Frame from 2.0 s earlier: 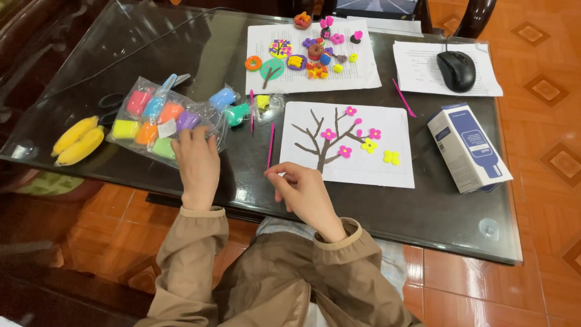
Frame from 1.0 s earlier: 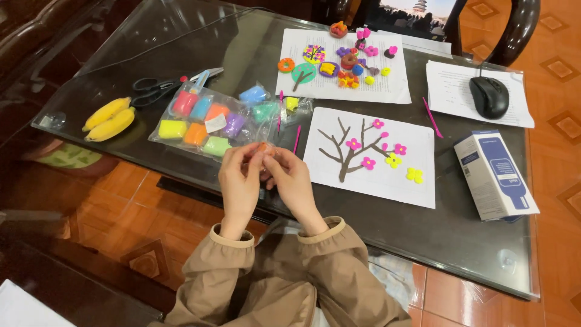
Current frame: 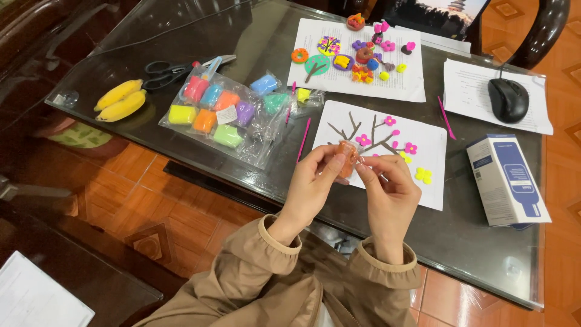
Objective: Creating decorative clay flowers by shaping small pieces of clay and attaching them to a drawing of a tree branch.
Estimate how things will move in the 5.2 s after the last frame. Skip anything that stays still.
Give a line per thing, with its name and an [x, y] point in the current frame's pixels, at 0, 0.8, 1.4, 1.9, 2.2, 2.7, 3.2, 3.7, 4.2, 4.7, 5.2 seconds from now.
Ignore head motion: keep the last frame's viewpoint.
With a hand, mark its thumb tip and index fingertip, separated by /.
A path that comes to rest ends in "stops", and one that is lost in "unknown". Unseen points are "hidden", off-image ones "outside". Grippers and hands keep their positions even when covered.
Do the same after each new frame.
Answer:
wrapped orange-brown clay: [346, 159] [247, 104] [230, 99] stops
wrapped dark gray clay: hidden hidden [253, 123] [330, 150] [335, 156] [334, 155] [310, 141] [278, 123] [328, 153] [335, 157] [340, 166]
left hand: [344, 155]/[349, 151] [239, 115]/[240, 117] [264, 130]/[246, 113] [326, 148]/[333, 139] [334, 150]/[341, 142] [334, 152]/[337, 142] [309, 135]/[311, 133] [283, 122]/[277, 117] [323, 148]/[328, 137] [330, 149]/[338, 141] [339, 152]/[345, 149]
right hand: [359, 162]/[362, 156] [253, 111]/[251, 115] [278, 131]/[280, 126] [349, 149]/[346, 144] [350, 152]/[350, 147] [349, 151]/[350, 147] [372, 151]/[363, 159] [357, 152]/[348, 149] [353, 152]/[347, 144] [374, 150]/[356, 160] [359, 162]/[350, 145]

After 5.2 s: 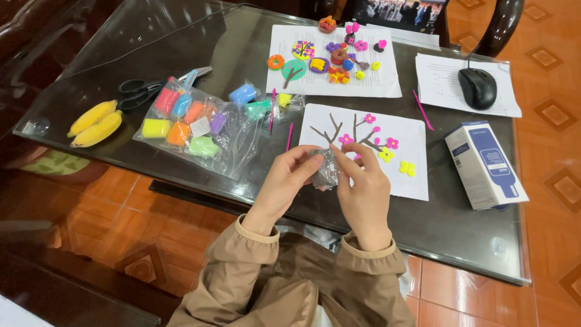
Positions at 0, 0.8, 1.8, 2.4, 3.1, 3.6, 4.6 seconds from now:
wrapped dark gray clay: [324, 169] [293, 152] [282, 160] [320, 181] [318, 178] [317, 175] [237, 134]
left hand: [322, 155]/[328, 152] [284, 142]/[297, 141] [273, 151]/[286, 145] [317, 169]/[325, 158] [318, 170]/[323, 159] [317, 171]/[321, 159] [243, 134]/[244, 128]
right hand: [343, 163]/[332, 147] [347, 156]/[347, 147] [318, 200]/[321, 201] [331, 175]/[335, 172] [332, 174]/[332, 175] [327, 175]/[331, 174] [337, 168]/[336, 167]

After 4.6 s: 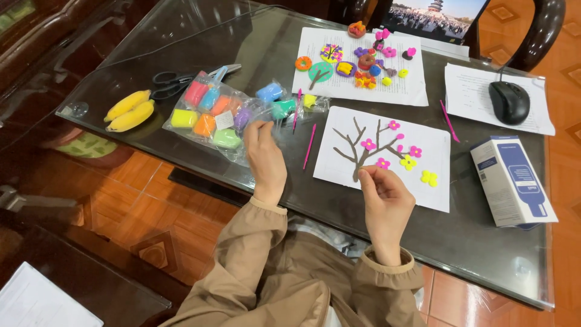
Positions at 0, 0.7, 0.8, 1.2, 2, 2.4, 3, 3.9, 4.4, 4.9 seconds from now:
wrapped dark gray clay: [263, 130] [270, 148] stops
left hand: [270, 130]/[272, 125] [363, 168]/[367, 167] [368, 169]/[370, 166] [377, 172]/[379, 172] [389, 167]/[394, 173] [402, 165]/[409, 166] [413, 188]/[412, 188] [410, 203]/[412, 197] stops
right hand: [362, 171]/[362, 169] [372, 172]/[370, 166] [373, 172]/[372, 167] [386, 175]/[391, 170] [398, 170]/[398, 163] [440, 164]/[427, 172] [451, 171]/[452, 177] [469, 160]/[464, 165] [464, 164]/[465, 161] [460, 165]/[461, 164]

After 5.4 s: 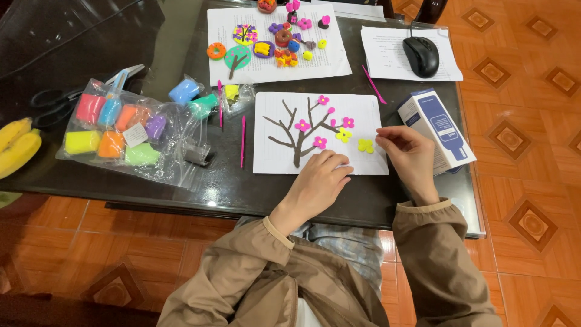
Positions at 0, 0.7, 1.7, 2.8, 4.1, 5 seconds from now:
yellow clay flower: [366, 145] [366, 145] [366, 145] [366, 145] [343, 150] [346, 139]
left hand: [349, 178]/[350, 171] [349, 178]/[349, 171] [348, 178]/[349, 171] [349, 178]/[350, 171] [338, 144]/[340, 143] [347, 137]/[346, 134]
right hand: [375, 137]/[377, 133] [368, 143]/[366, 139] [372, 146]/[370, 145] [383, 143]/[373, 141] [350, 147]/[349, 140] [354, 138]/[351, 136]

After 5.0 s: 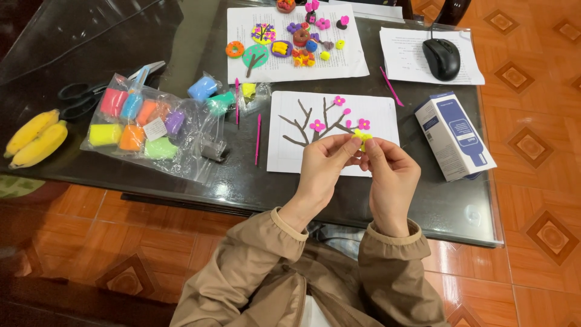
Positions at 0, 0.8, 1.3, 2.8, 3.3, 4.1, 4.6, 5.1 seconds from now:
right hand: [369, 140]/[367, 138] [374, 139]/[365, 135] [368, 144]/[366, 141] [359, 148]/[361, 145] [367, 146]/[367, 143] [357, 148]/[359, 145] [356, 148]/[359, 144] [362, 147]/[365, 142]

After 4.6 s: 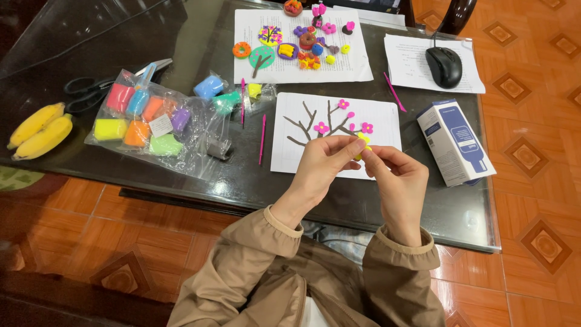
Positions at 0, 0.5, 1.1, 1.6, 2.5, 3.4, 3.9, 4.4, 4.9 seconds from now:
right hand: [362, 150]/[365, 146] [368, 150]/[371, 144] [366, 148]/[368, 146] [369, 147]/[370, 144] [375, 146]/[371, 150] [376, 147]/[371, 151] [378, 146]/[372, 152] stops

